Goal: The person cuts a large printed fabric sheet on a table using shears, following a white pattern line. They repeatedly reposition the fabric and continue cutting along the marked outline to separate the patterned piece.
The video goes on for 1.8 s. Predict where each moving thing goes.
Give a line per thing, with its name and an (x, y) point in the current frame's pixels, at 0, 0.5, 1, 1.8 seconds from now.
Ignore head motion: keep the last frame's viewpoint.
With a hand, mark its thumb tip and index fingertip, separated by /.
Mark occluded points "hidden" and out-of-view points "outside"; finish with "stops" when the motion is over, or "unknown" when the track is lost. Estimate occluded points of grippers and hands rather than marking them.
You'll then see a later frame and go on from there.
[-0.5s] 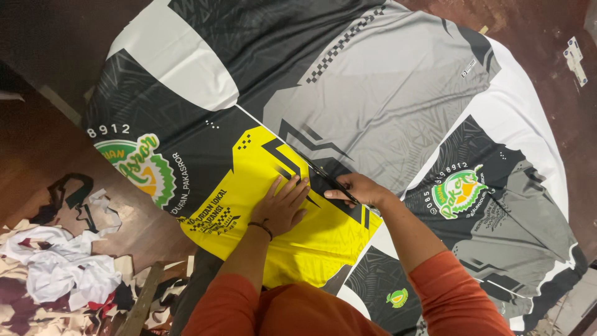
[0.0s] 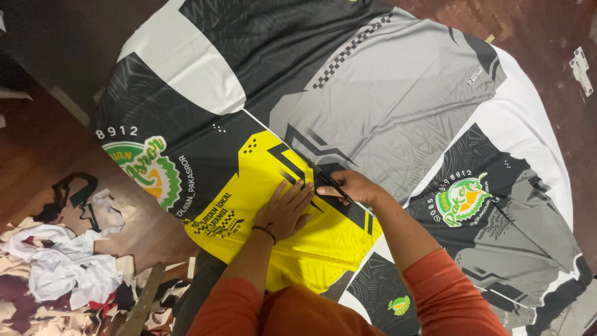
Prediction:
black fabric shears: (326, 179) (319, 172) (308, 161) (315, 164)
right hand: (316, 193)/(334, 195) (305, 185)/(325, 187) (298, 175)/(318, 177) (306, 180)/(323, 182)

